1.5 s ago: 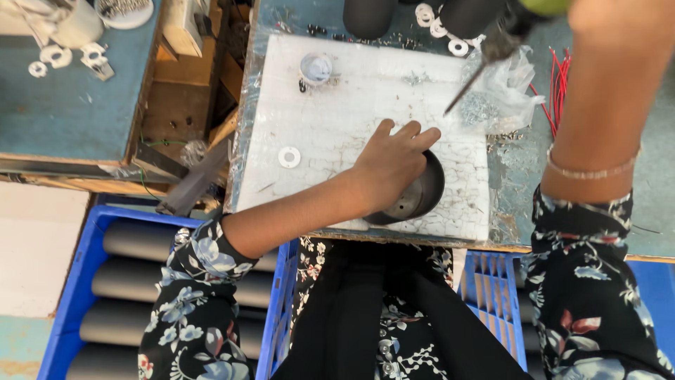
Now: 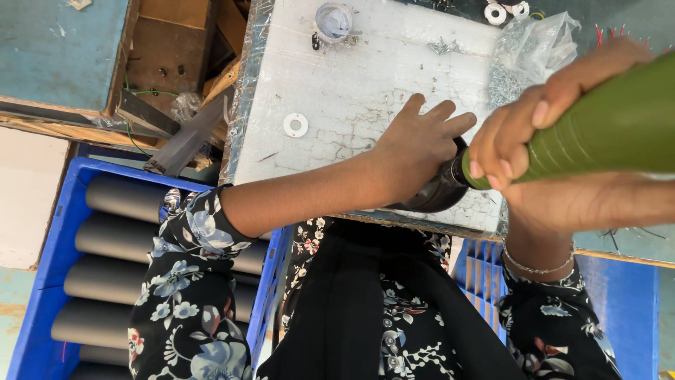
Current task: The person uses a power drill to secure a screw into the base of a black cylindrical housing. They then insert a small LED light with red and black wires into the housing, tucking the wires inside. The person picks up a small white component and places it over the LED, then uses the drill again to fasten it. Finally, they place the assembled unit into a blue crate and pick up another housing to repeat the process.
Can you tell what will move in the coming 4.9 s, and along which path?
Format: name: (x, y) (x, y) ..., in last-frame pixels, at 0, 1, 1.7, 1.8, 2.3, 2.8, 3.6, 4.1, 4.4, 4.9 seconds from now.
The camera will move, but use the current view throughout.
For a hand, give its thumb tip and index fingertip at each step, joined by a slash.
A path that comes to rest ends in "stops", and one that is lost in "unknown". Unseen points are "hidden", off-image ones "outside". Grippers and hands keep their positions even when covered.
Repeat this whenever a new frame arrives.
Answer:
green electric screwdriver: (575, 132) (671, 69) (657, 65) (664, 63) outside outside outside (647, 10) outside (632, 78)
small screw: hidden hidden (431, 105) (435, 103) (472, 100) (467, 97) (466, 99) (459, 101) (449, 119) (439, 164)
left hand: (423, 176)/(434, 164) (429, 134)/(439, 119) (427, 105)/(429, 102) (432, 106)/(434, 101) (465, 114)/(470, 105) (463, 109)/(466, 100) (463, 104)/(461, 105) (439, 99)/(448, 67) (427, 227)/(354, 131) (414, 233)/(400, 115)
right hand: outside/(557, 109) outside/(663, 51) outside/(637, 56) outside/(646, 50) outside outside outside outside outside outside/(665, 53)

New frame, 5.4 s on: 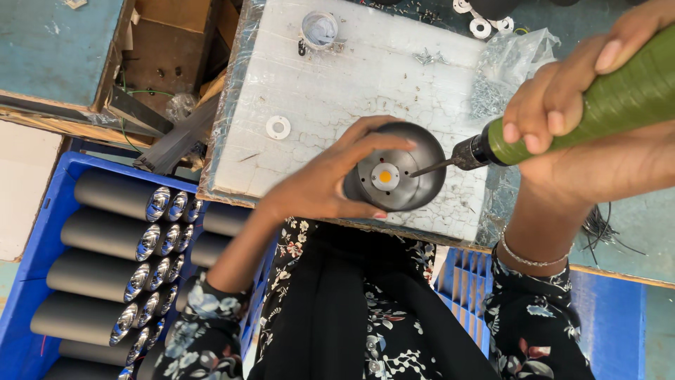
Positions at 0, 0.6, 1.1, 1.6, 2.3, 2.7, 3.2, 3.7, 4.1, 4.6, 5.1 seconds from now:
green electric screwdriver: (585, 114) (577, 110) (560, 105) (550, 107) (564, 99) (595, 88) (612, 80) (608, 79) (626, 84) (632, 77) (636, 71)
black cylindrical housing: (398, 169) (413, 175) (415, 174) (418, 173) (420, 173) (411, 173) (407, 165) stops
small screw: (410, 175) hidden hidden hidden hidden (416, 162) (421, 158) (421, 154) (423, 150) (428, 141) (425, 138)
left hand: (384, 223)/(403, 151) (376, 187)/(378, 166) (393, 183)/(391, 164) (393, 180)/(394, 162) (388, 178)/(393, 161) (400, 184)/(419, 165) (419, 171)/(408, 166) (420, 165)/(406, 161) (424, 163)/(409, 153) (430, 157)/(411, 147) (433, 156)/(412, 137)
right hand: outside/(601, 87) outside/(591, 85) outside/(576, 76) outside/(559, 72) outside/(572, 73) outside/(636, 56) outside/(667, 54) outside/(665, 67) outside outside outside

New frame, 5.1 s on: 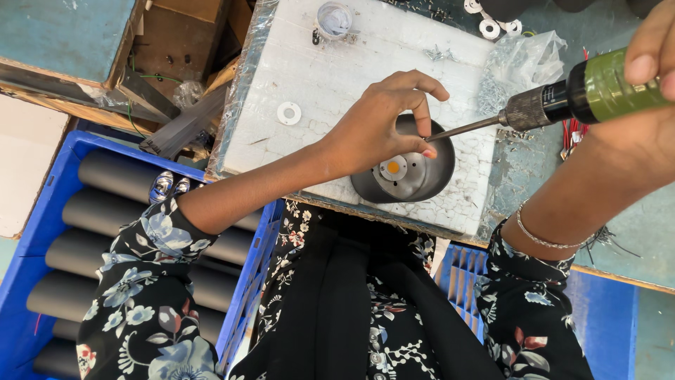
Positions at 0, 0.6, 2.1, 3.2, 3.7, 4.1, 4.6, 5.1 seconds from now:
green electric screwdriver: (633, 82) (623, 92) (577, 95) (568, 103) (569, 99) (542, 91) (536, 94) (524, 88)
black cylindrical housing: (406, 164) (406, 164) (419, 167) (411, 166) (411, 167) (411, 171) (412, 172) (402, 178)
small screw: (425, 139) (421, 148) hidden (406, 169) (408, 174) hidden hidden hidden
left hand: (432, 158)/(413, 137) (423, 168)/(420, 148) (392, 171)/(396, 153) (396, 143)/(439, 136) (395, 142)/(427, 121) (401, 140)/(427, 121) (401, 141)/(429, 121) (413, 132)/(426, 121)
right hand: outside outside outside/(581, 85) outside/(550, 104) outside/(535, 103) outside/(513, 109) outside/(511, 111) (432, 98)/(457, 96)

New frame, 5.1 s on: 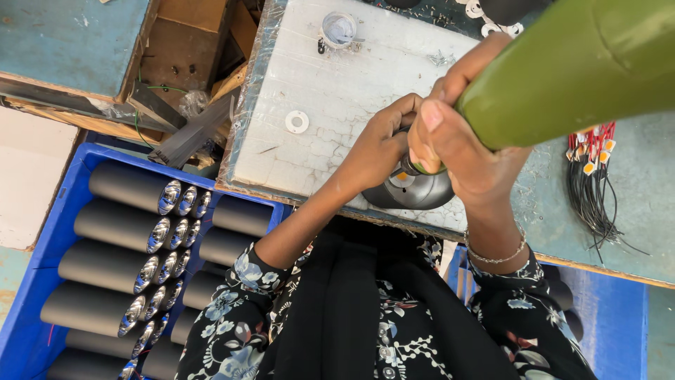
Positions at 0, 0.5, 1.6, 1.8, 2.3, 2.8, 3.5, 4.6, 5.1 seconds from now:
green electric screwdriver: (527, 90) (457, 7) hidden hidden hidden outside hidden hidden hidden
black cylindrical housing: (411, 177) (405, 163) (505, 236) (624, 300) outside outside hidden hidden hidden
black cylindrical housing: (508, 8) (508, 8) (508, 8) (508, 8) (508, 8) (508, 8) (508, 8) (459, 168) (472, 154)
left hand: (420, 135)/(432, 124) (391, 138)/(412, 103) (486, 191)/(500, 170) (469, 152)/(474, 147) (338, 140)/(343, 138) (391, 149)/(395, 145) (393, 161)/(395, 160) (460, 207)/(438, 122) (446, 205)/(451, 116)
right hand: (438, 99)/(461, 95) outside/(532, 34) (489, 287)/(561, 237) (566, 331)/(638, 324) outside outside outside (539, 176)/(539, 175) (589, 192)/(594, 188)

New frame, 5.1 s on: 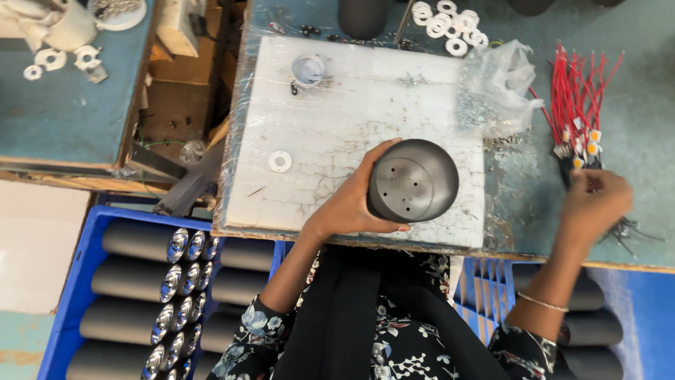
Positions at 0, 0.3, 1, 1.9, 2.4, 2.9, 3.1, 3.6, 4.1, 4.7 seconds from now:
LED chip with red and black wires: (578, 163) (624, 116) (541, 149) (430, 185) (422, 185) (425, 183) (426, 180) (421, 166) (431, 160) (433, 155)
left hand: (405, 232)/(396, 141) (386, 220)/(381, 135) (419, 188)/(405, 129) (369, 183)/(365, 173) (367, 182)/(360, 176) (369, 185)/(361, 180) (372, 183)/(363, 178) (377, 177)/(371, 172) (380, 161)/(385, 149) (396, 163)/(387, 163)
right hand: (579, 184)/(583, 180) (663, 165)/(664, 166) (660, 169)/(664, 167) (463, 164)/(470, 158) (436, 169)/(445, 162) (434, 186)/(428, 171) (432, 185)/(429, 169) (425, 176)/(425, 162) (425, 166)/(422, 154) (416, 166)/(418, 159)

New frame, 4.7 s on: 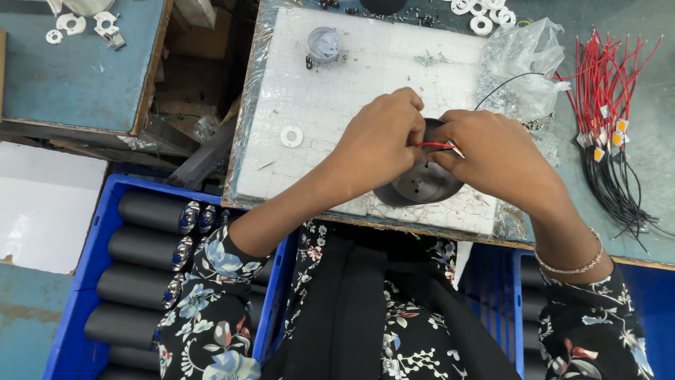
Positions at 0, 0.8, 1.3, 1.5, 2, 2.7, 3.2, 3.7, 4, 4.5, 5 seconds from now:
LED chip with red and black wires: (454, 148) (453, 148) (439, 152) (437, 152) (427, 145) (429, 144) (424, 140) (420, 162) (424, 165) stops
left hand: (414, 153)/(406, 152) (401, 153)/(404, 148) (403, 164)/(403, 149) (402, 168)/(390, 156) (400, 154)/(402, 149) (411, 143)/(407, 131) (402, 142)/(404, 137) (402, 176)/(395, 166) (412, 171)/(416, 151) (418, 178)/(425, 166) (419, 176)/(421, 167)
right hand: (434, 158)/(437, 151) (434, 157)/(438, 150) (441, 160)/(436, 148) (439, 159)/(437, 146) (442, 150)/(445, 142) (432, 158)/(443, 156) (431, 153)/(441, 147) (430, 177)/(438, 167) (432, 182)/(441, 170) (378, 61)/(374, 36) (368, 42)/(368, 37)

